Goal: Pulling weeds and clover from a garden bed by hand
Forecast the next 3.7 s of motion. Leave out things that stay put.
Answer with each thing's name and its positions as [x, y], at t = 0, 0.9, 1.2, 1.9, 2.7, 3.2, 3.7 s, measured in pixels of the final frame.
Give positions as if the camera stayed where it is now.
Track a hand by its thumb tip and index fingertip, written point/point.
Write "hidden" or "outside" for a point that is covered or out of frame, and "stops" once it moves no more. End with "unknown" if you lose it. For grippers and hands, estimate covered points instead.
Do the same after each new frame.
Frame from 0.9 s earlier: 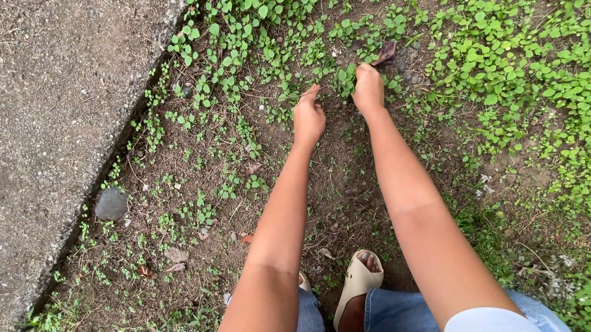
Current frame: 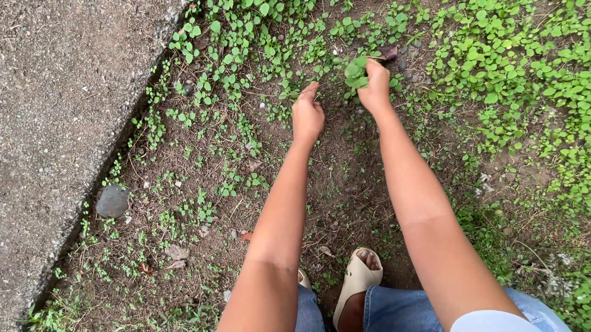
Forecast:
bunch of green weeds: [356, 73] [392, 75] [394, 84] [392, 67] [386, 74] [370, 75] [403, 60]
left hand: [309, 108]/[318, 86] [322, 107]/[327, 88] [328, 107]/[334, 87] [322, 115]/[333, 89] [332, 111]/[338, 91] [329, 112]/[335, 91] [331, 120]/[344, 94]
right hand: [355, 75]/[351, 72] [384, 78]/[392, 63] [387, 99]/[399, 77] [379, 65]/[386, 56] [395, 70]/[387, 70] [380, 79]/[378, 74] [381, 63]/[385, 73]

